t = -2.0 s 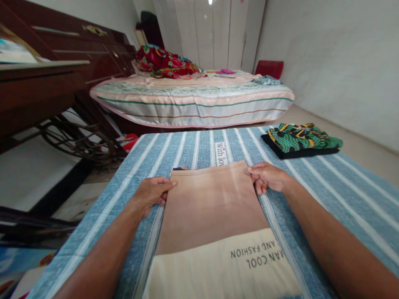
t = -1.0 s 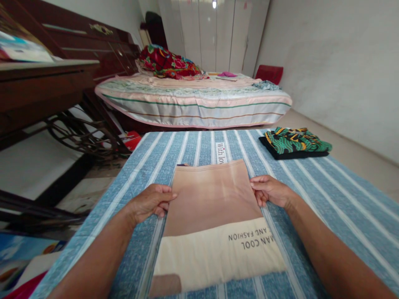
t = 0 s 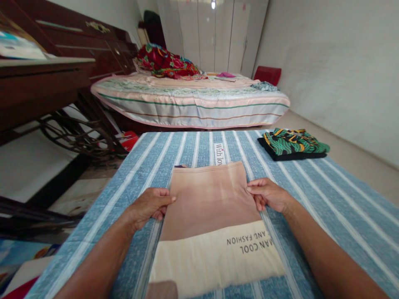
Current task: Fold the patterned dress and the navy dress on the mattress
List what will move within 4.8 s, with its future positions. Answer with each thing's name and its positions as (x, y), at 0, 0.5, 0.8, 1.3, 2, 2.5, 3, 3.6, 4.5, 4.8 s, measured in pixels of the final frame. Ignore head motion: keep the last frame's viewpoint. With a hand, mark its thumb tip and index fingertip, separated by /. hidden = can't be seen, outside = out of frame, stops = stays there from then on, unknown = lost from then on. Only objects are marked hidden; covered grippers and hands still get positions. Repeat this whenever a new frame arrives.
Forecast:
tan, cream and navy dress with lettering: (213, 221) (211, 221) (212, 221) (214, 220) (215, 225) (216, 228) (217, 227) (215, 224) (219, 223) (218, 231)
left hand: (180, 199)/(173, 202) (178, 199)/(167, 204) (180, 198)/(173, 206) (179, 219)/(170, 224) (177, 231)/(170, 232) (175, 233)/(165, 237) (176, 234)/(167, 237) (176, 208)/(167, 213) (174, 224)/(166, 229) (163, 288)/(164, 254)
right hand: (246, 190)/(250, 195) (247, 190)/(254, 194) (247, 190)/(254, 196) (250, 199)/(259, 208) (254, 213)/(263, 224) (254, 216)/(262, 227) (252, 219)/(262, 226) (247, 196)/(258, 207) (248, 182)/(250, 184) (209, 232)/(209, 213)

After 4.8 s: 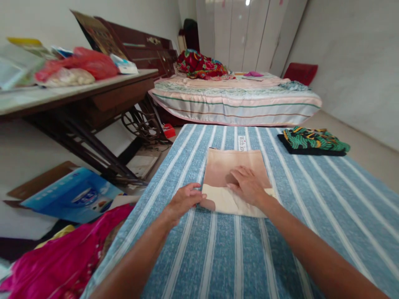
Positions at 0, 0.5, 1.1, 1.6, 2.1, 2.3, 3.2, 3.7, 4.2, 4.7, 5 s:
tan, cream and navy dress with lettering: (238, 180) (238, 180) (238, 180) (238, 180) (238, 180) (238, 180) (238, 180) (247, 240) (249, 243) (250, 248) (250, 248)
left hand: (207, 196)/(204, 188) (207, 206)/(205, 194) (202, 202)/(199, 192) (227, 194)/(221, 181) (229, 201)/(224, 185) (228, 208)/(224, 189) (208, 205)/(217, 197) (196, 281)/(217, 259) (192, 298)/(215, 272) (292, 253)/(295, 245) (285, 247)/(290, 246)
right hand: (231, 183)/(231, 174) (212, 181)/(218, 168) (212, 179)/(217, 168) (242, 183)/(249, 171) (245, 200)/(252, 182) (247, 209)/(253, 188) (267, 206)/(258, 197) (301, 289)/(278, 267) outside/(274, 282) outside/(246, 280) outside/(246, 281)

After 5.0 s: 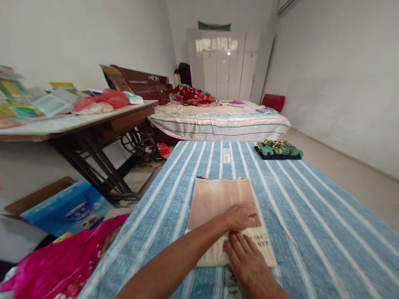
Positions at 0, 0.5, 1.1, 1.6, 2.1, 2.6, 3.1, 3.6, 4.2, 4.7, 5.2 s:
tan, cream and navy dress with lettering: (226, 218) (226, 217) (224, 191) stops
left hand: (254, 221)/(258, 221) (216, 206)/(219, 206) (194, 185)/(204, 195) (204, 189)/(206, 187) (202, 184)/(203, 185) (200, 186)/(199, 188) (200, 187)/(199, 189) (204, 183)/(203, 177) unknown
right hand: (234, 258)/(225, 245) (233, 253)/(227, 249) (225, 194)/(231, 197) (237, 182)/(240, 184) (239, 180)/(245, 181) (238, 178)/(244, 179) (239, 179)/(243, 181) (238, 178)/(238, 175) (225, 194)/(230, 183) stops

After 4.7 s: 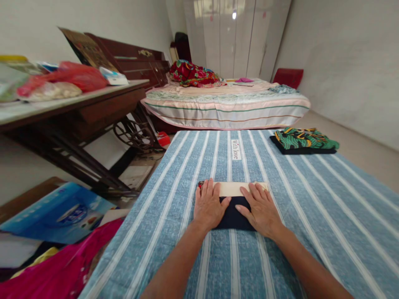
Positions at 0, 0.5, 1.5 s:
right hand: (238, 206)/(242, 189) (238, 205)/(242, 188) (273, 183)/(269, 182)

